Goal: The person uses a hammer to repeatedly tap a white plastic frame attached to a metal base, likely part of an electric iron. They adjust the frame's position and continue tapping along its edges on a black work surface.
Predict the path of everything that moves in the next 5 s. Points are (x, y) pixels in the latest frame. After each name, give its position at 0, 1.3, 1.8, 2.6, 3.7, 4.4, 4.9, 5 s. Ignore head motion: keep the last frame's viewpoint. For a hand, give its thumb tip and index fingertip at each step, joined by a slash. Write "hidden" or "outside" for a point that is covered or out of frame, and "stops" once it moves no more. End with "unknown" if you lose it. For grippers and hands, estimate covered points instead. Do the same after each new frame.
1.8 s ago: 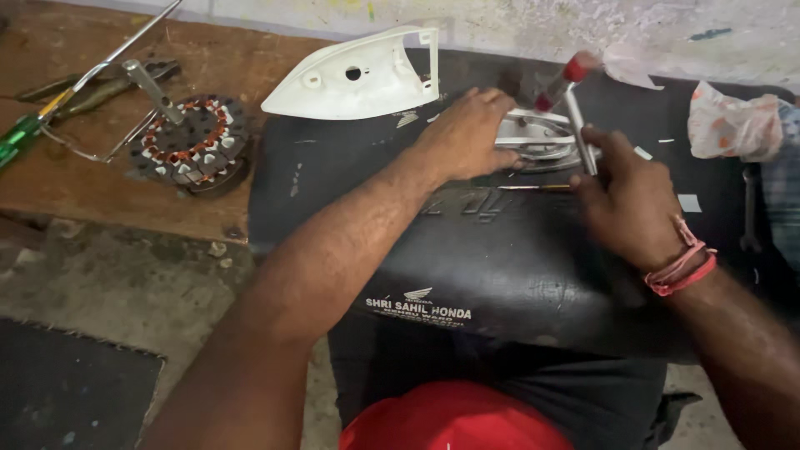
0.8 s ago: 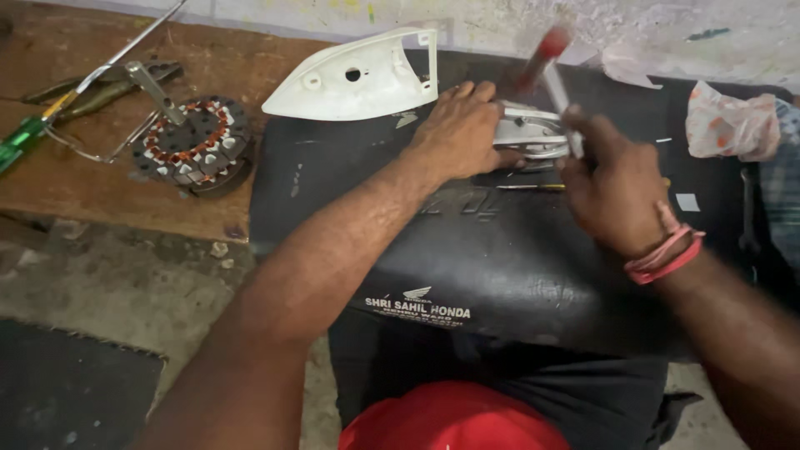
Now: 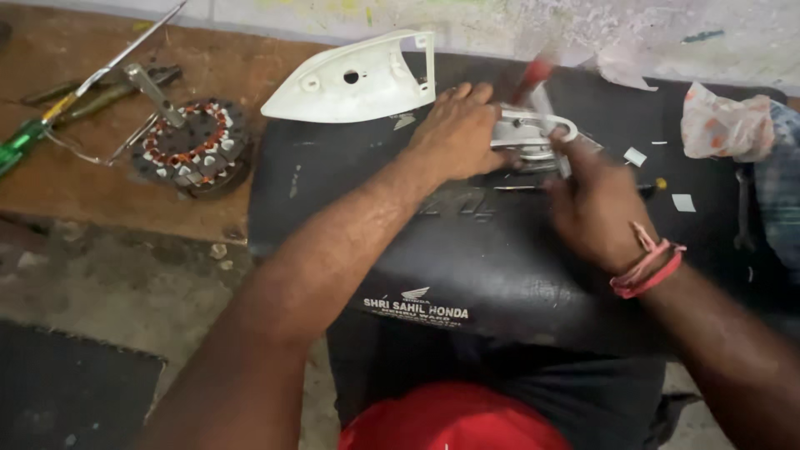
red-headed hammer with black grip: (560, 156) (551, 151) (607, 151) (597, 143) (646, 137) (649, 148) stops
left hand: (514, 165)/(495, 118) (502, 166)/(476, 126) (509, 162)/(515, 107) (514, 164)/(502, 116) (530, 162)/(507, 108) (542, 163)/(511, 111) (539, 155)/(517, 105) (536, 158)/(512, 116)
right hand: (554, 173)/(556, 124) (546, 170)/(549, 124) (593, 170)/(609, 126) (584, 162)/(593, 114) (614, 147)/(632, 107) (550, 160)/(539, 94) (548, 149)/(539, 101) (546, 150)/(537, 89)

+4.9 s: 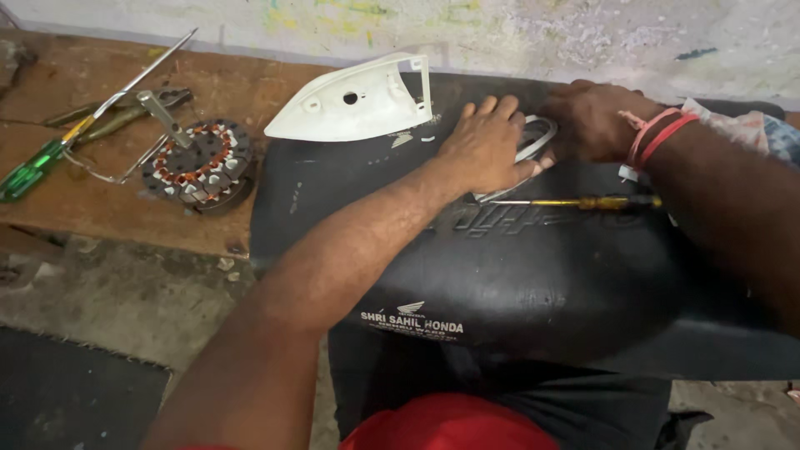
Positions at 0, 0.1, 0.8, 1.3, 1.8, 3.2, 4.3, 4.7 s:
metal iron soleplate: (520, 153) (524, 152) (525, 154) (522, 152) (519, 152) (506, 146) stops
white U-shaped frame: (528, 140) (529, 140) (530, 144) (523, 144) (521, 142) (506, 140) stops
left hand: (540, 168)/(517, 120) (537, 172)/(513, 130) (540, 174)/(516, 129) (511, 177)/(535, 117) (508, 177)/(516, 150) (461, 166)/(476, 149) (473, 171)/(474, 152) (473, 169)/(473, 153)
right hand: (549, 163)/(539, 116) (547, 164)/(537, 104) (553, 166)/(532, 115) (539, 174)/(539, 139) (539, 174)/(535, 153) (535, 175)/(531, 149) stops

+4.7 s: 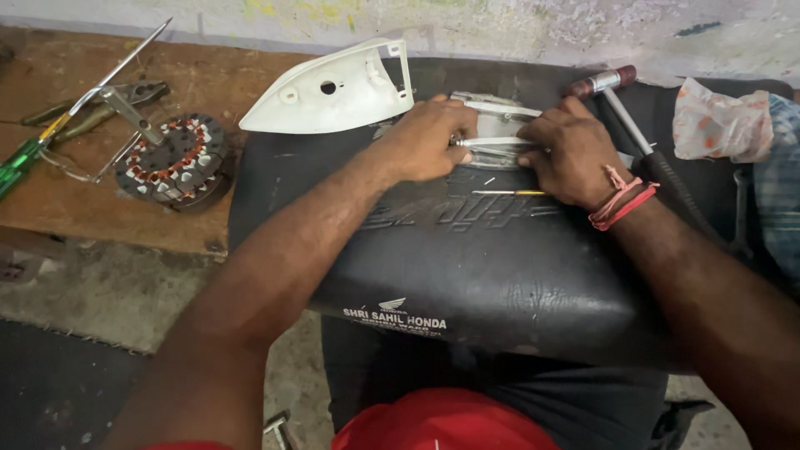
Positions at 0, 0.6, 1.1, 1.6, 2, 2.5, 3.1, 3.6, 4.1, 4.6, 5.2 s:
metal iron soleplate: (500, 130) (500, 132) (511, 136) (504, 135) (504, 134) (505, 135) (508, 135) (507, 135) (500, 145) (485, 164) (478, 166)
white U-shaped frame: (501, 126) (500, 126) (515, 128) (518, 129) (525, 128) (526, 129) (512, 128) (509, 128) (499, 134) (491, 149) (486, 148)
left hand: (467, 157)/(467, 141) (454, 128)/(470, 83) (509, 172)/(515, 129) (529, 166)/(530, 142) (516, 166)/(526, 133) (528, 162)/(527, 129) (486, 155)/(496, 132) (488, 161)/(492, 138) (470, 166)/(482, 145) (483, 173)/(504, 152) (480, 133)/(461, 118)
right hand: (525, 160)/(523, 137) (529, 167)/(540, 131) (538, 175)/(546, 133) (547, 173)/(550, 132) (547, 171)/(550, 136) (543, 172)/(553, 136) (523, 166)/(519, 141) (522, 166)/(526, 142) (535, 151)/(520, 124) (534, 138)/(544, 121) (516, 168)/(522, 146)

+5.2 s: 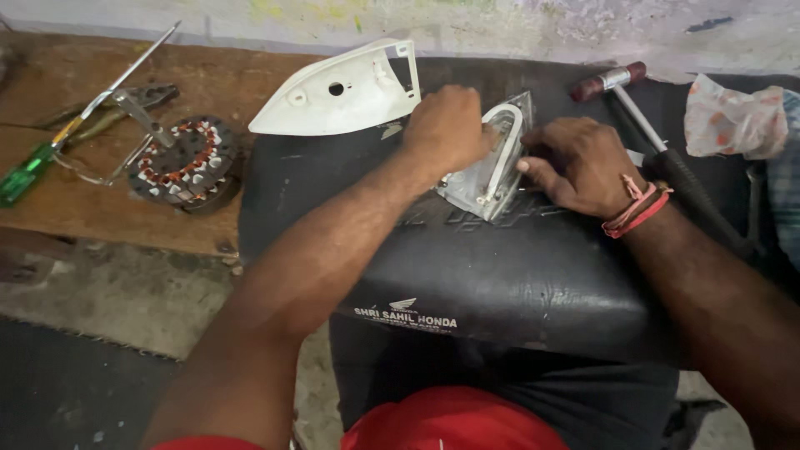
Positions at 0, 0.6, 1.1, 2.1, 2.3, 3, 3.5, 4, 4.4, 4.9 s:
metal iron soleplate: (485, 165) (504, 115) (523, 118) (531, 161) stops
white U-shaped frame: (492, 148) (505, 108) (523, 115) (527, 143) (529, 144) (529, 142) (529, 142) (523, 146) (525, 149) (528, 134)
left hand: (486, 132)/(468, 118) (491, 99)/(466, 34) (504, 86)/(478, 19) (511, 127)/(506, 118) (518, 128)/(509, 119) (524, 129)/(509, 118) (521, 130)/(506, 118) (505, 108)/(500, 104) (491, 162)/(508, 92) (493, 165)/(514, 89)
right hand: (523, 167)/(529, 145) (521, 146)/(545, 93) (556, 126)/(560, 89) (551, 144)/(564, 132) (551, 143)/(565, 136) (546, 139)/(565, 136) (545, 139)/(561, 134) (547, 141)/(567, 132) (538, 143)/(553, 135) (554, 129)/(563, 123)

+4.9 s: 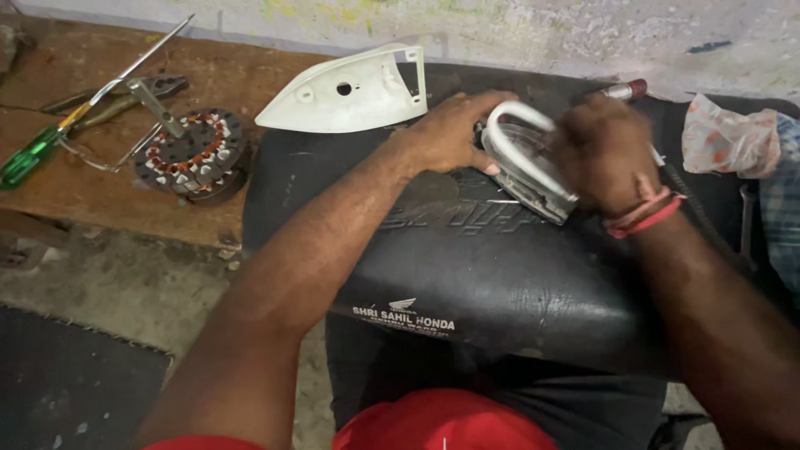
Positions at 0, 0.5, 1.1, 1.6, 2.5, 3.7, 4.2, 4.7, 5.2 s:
white U-shaped frame: (529, 144) (569, 93) (567, 116) (560, 126) (552, 129) (554, 141) (559, 138) (556, 131) (559, 142)
left hand: (493, 172)/(517, 99) (558, 60)/(564, 50) (572, 49)/(571, 95) (579, 61)/(571, 99) (580, 54)/(557, 114) (588, 63)/(575, 124) (585, 62)/(574, 121) (579, 56)/(564, 123) (591, 73)/(560, 130)
right hand: (555, 140)/(564, 134) (584, 99)/(599, 111) (622, 41)/(575, 94) (609, 49)/(572, 96) (607, 58)/(567, 112) (604, 60)/(588, 110) (601, 65)/(596, 109) (626, 57)/(591, 128) (616, 67)/(586, 120)

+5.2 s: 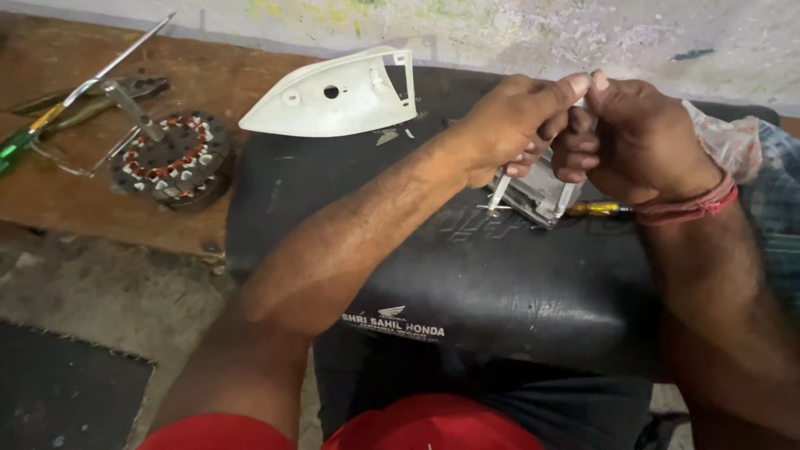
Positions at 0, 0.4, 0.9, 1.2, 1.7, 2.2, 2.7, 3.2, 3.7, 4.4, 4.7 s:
metal iron soleplate: (532, 183) (532, 183) (532, 183) (532, 183) (532, 183) (532, 183) (529, 174) (527, 173) (527, 151) (542, 152) (540, 150)
white U-shaped frame: (548, 146) (550, 145) (550, 142) (537, 101) (511, 157) (514, 162) (520, 161) (522, 164) (513, 141) (527, 145) (526, 143)
left hand: (579, 78)/(548, 134) (575, 75)/(557, 129) (573, 73)/(547, 127) (491, 42)/(514, 79) (480, 117)/(469, 130) (473, 124)/(471, 125) (472, 132)/(489, 125) (494, 168)/(483, 137) (486, 161)/(475, 123) (495, 160)/(502, 112) (498, 159)/(503, 109)
right hand: (603, 73)/(574, 125) (594, 65)/(574, 125) (583, 68)/(570, 121) (571, 119)/(585, 104) (540, 153)/(551, 140) (537, 159)/(554, 149) (562, 159)/(557, 140) (536, 222)/(553, 160) (534, 197)/(556, 127) stops

